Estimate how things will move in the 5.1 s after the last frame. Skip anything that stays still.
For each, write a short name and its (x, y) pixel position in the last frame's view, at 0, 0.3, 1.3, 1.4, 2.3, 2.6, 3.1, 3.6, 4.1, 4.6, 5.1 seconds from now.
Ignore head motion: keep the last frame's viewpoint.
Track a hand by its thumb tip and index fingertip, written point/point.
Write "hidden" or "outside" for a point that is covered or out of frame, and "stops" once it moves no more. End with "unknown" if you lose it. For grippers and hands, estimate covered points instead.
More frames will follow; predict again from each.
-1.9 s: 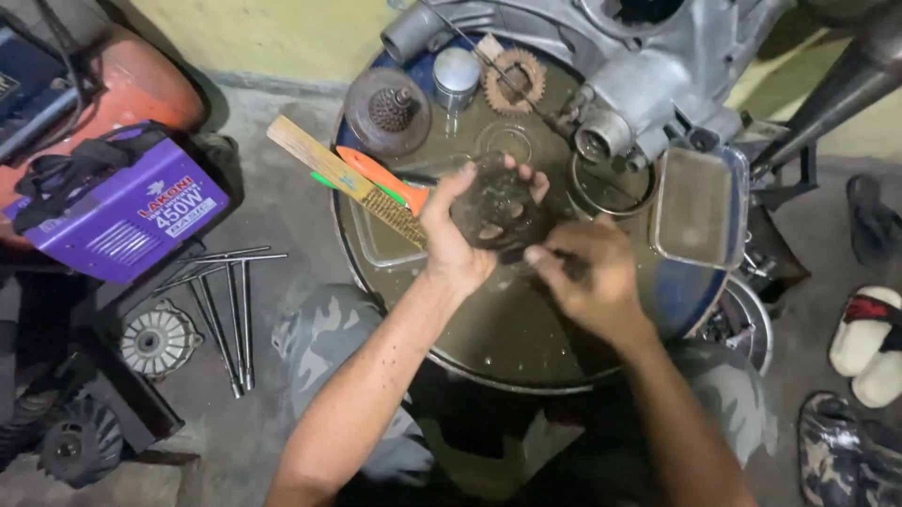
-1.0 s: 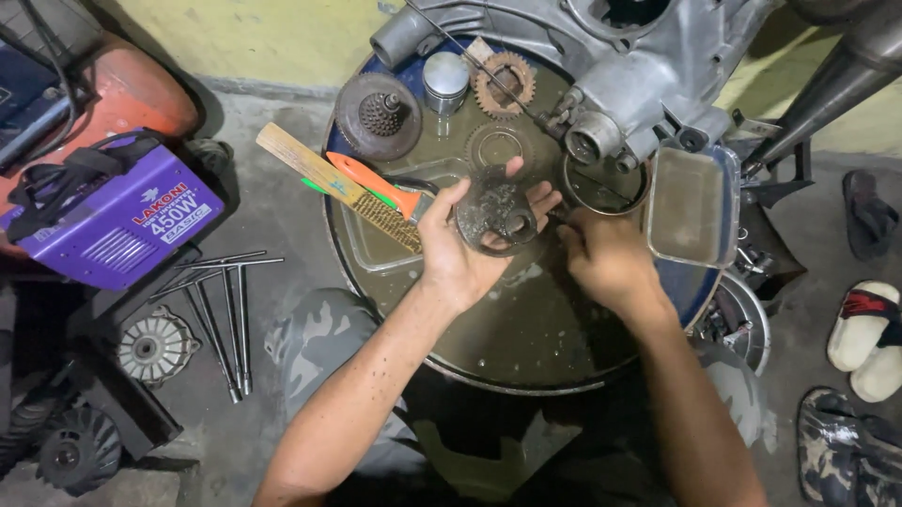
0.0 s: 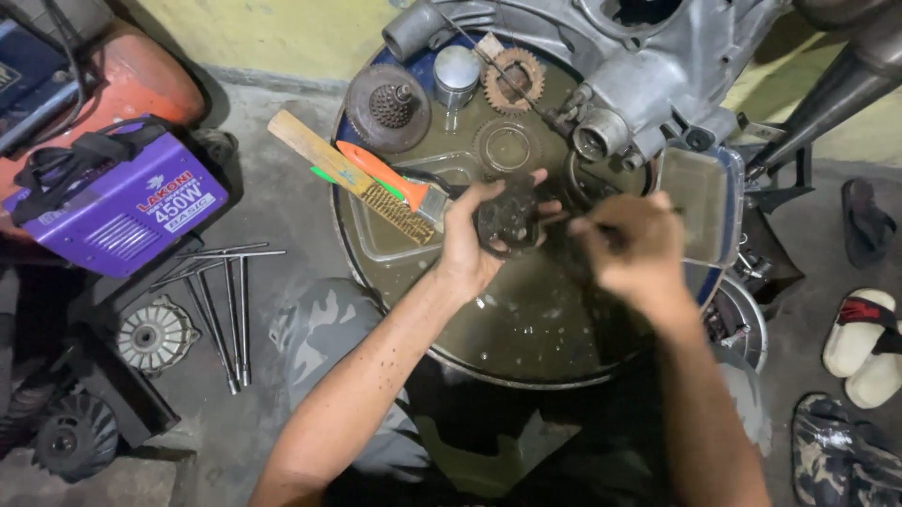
dark round metal engine part: (507, 217) (519, 222) (512, 222) (509, 225) (506, 228) (507, 231) (507, 224) (521, 243) (529, 245) (536, 251) (531, 245)
small black toothbrush: (609, 230) (595, 227) (595, 220) (612, 208) (558, 232) (575, 226) (611, 213) (572, 227) (601, 216) (602, 218) (594, 220)
left hand: (504, 184)/(543, 171) (517, 175)/(547, 188) (511, 183)/(535, 191) (506, 181)/(540, 186) (500, 181)/(527, 194) (503, 186)/(531, 199) (495, 184)/(529, 190) (512, 207)/(524, 217) (540, 215)/(544, 218) (548, 225)/(552, 233) (543, 220)/(547, 225)
right hand: (575, 229)/(585, 240) (556, 229)/(562, 244) (546, 230)/(567, 249) (583, 204)/(602, 214) (562, 249)/(559, 253) (562, 229)/(561, 244) (587, 203)/(596, 232) (539, 218)/(546, 234) (551, 214)/(554, 217) (556, 214)/(554, 214) (555, 226)/(557, 218)

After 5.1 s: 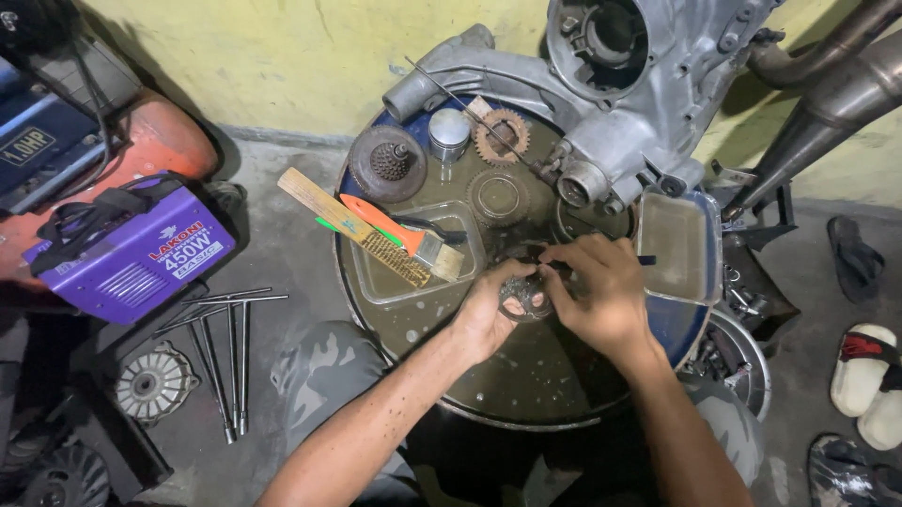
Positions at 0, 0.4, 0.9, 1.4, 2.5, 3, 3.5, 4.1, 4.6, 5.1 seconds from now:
dark round metal engine part: (524, 287) (523, 284) (517, 286) (522, 290) (545, 306) (549, 303) (548, 294) (547, 293) (542, 296) (540, 299)
small black toothbrush: (581, 263) (572, 267) (583, 265) (591, 272) (597, 281) (608, 283) (619, 263) (608, 248) (598, 245) (593, 258)
left hand: (534, 264)/(539, 269) (540, 265)/(538, 272) (540, 254)/(539, 265) (538, 250)/(546, 266) (558, 265)/(557, 286) (548, 263)/(554, 282) (536, 251)/(560, 262) (542, 245)/(555, 260) (535, 237)/(554, 250) (536, 250)/(558, 259)
right hand: (545, 269)/(546, 262) (555, 269)/(556, 265) (560, 270)/(569, 264) (562, 275)/(581, 272) (565, 291)/(577, 282) (565, 280)/(586, 297) (579, 272)/(572, 269) (541, 274)/(559, 259) (533, 276)/(550, 263) (527, 286)/(542, 276)

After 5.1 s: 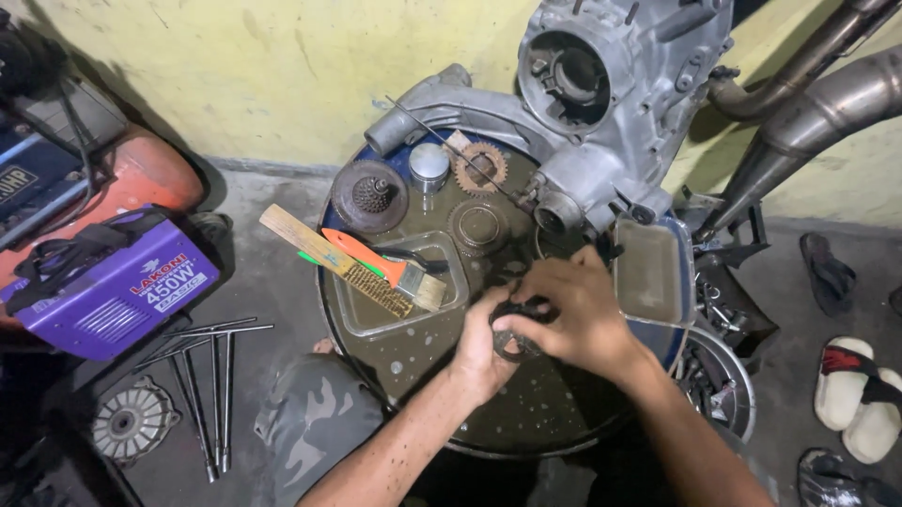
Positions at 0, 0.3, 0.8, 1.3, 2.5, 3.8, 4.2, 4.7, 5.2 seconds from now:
small black toothbrush: (564, 287) (572, 288) (564, 302) (572, 288) (579, 302) (572, 305) (592, 277) (569, 300) (587, 288)
right hand: (502, 316)/(517, 306) (512, 313)/(526, 305) (505, 320)/(517, 311) (542, 291)/(538, 293) (562, 329)/(545, 307) (567, 314)/(551, 296) (570, 276)/(560, 254) (541, 305)/(527, 296) (563, 296)/(553, 300)

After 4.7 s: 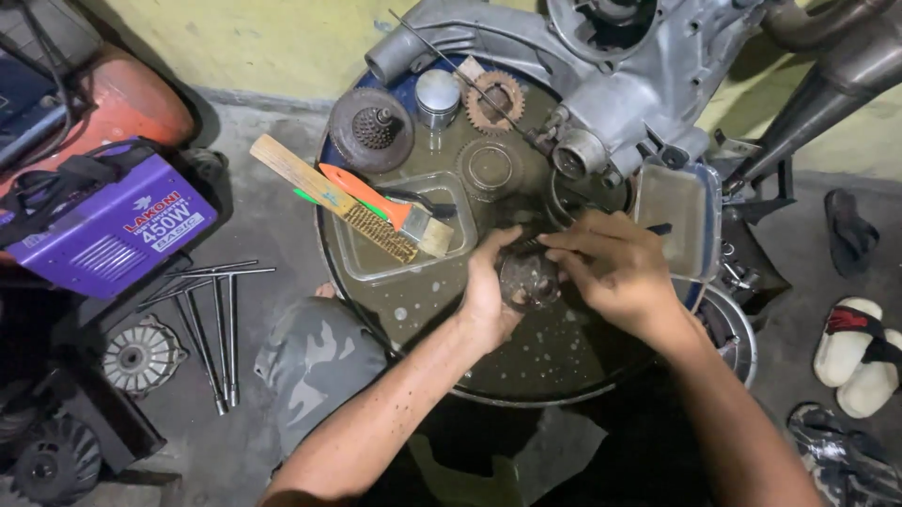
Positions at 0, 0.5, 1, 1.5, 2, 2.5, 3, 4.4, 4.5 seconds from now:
dark round metal engine part: (528, 273) (531, 264) (533, 258) (524, 253) (522, 249) (524, 250) (517, 242) (531, 250) (524, 252)
small black toothbrush: (589, 248) (611, 235) (596, 232) (591, 251) (578, 262) (593, 252) (609, 260) (606, 227) (572, 255)
left hand: (519, 227)/(543, 236) (520, 221)/(547, 233) (518, 222)/(538, 222) (508, 213)/(537, 217) (516, 210)/(547, 205) (512, 212)/(546, 208) (490, 193)/(534, 195) (503, 204)/(545, 210) (509, 211)/(543, 211)
right hand: (557, 253)/(543, 243) (582, 244)/(572, 247) (556, 235)/(545, 235) (555, 245)/(549, 248) (542, 246)/(539, 248) (555, 250)/(554, 251) (569, 254)/(576, 272) (578, 227)/(576, 223) (542, 253)/(532, 254)

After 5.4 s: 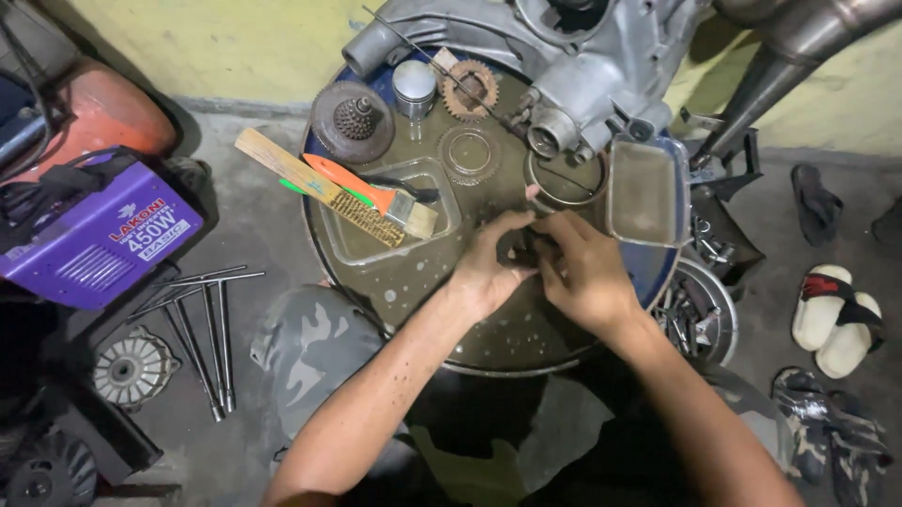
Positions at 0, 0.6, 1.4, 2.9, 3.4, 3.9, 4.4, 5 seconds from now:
dark round metal engine part: (523, 246) (524, 254) (523, 247) (510, 239) (511, 238) (512, 237) (506, 238) (503, 233)
small black toothbrush: (552, 249) (557, 252) (561, 240) (547, 228) (563, 233) (575, 205) (553, 231) (549, 244)
left hand: (529, 212)/(534, 214) (530, 210)/(542, 209) (531, 213)/(531, 216) (514, 209)/(526, 214) (507, 197)/(533, 208) (506, 198)/(533, 207) (492, 189)/(523, 203) (491, 180)/(529, 192)
right hand: (539, 247)/(531, 229) (550, 255)/(535, 245) (544, 244)/(534, 233) (529, 225)/(522, 215) (551, 248)/(541, 237) (561, 204)/(557, 197) (528, 228)/(523, 223) (517, 241)/(510, 244)

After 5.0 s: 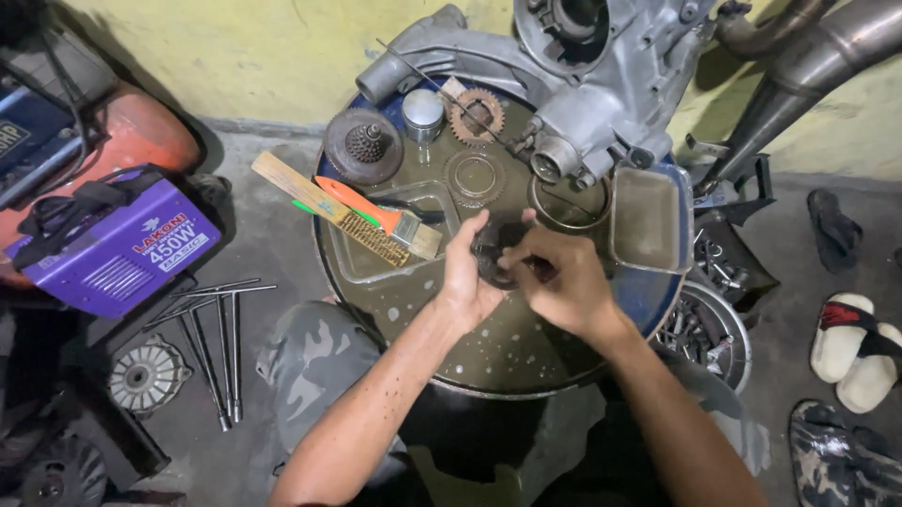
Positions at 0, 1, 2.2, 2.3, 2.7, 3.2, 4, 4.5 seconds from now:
dark round metal engine part: (500, 252) (502, 239) (522, 176) (520, 173) (490, 190) (497, 206) (502, 219) (517, 210)
small black toothbrush: (543, 265) (604, 221) (524, 263) (516, 268) (574, 248) (562, 229) (552, 205) (577, 202)
left hand: (488, 201)/(526, 213) (527, 240)/(541, 209) (518, 134)/(584, 139) (513, 126)/(582, 130) (472, 142)/(529, 138) (483, 165)/(530, 165) (490, 169)/(521, 193) (499, 179)/(531, 194)
right hand: (511, 262)/(505, 264) (578, 191)/(579, 196) (519, 263)/(517, 252) (525, 278)/(512, 256) (544, 260)/(539, 248) (519, 232)/(513, 221) (527, 200)/(524, 189) (550, 187)/(550, 183)

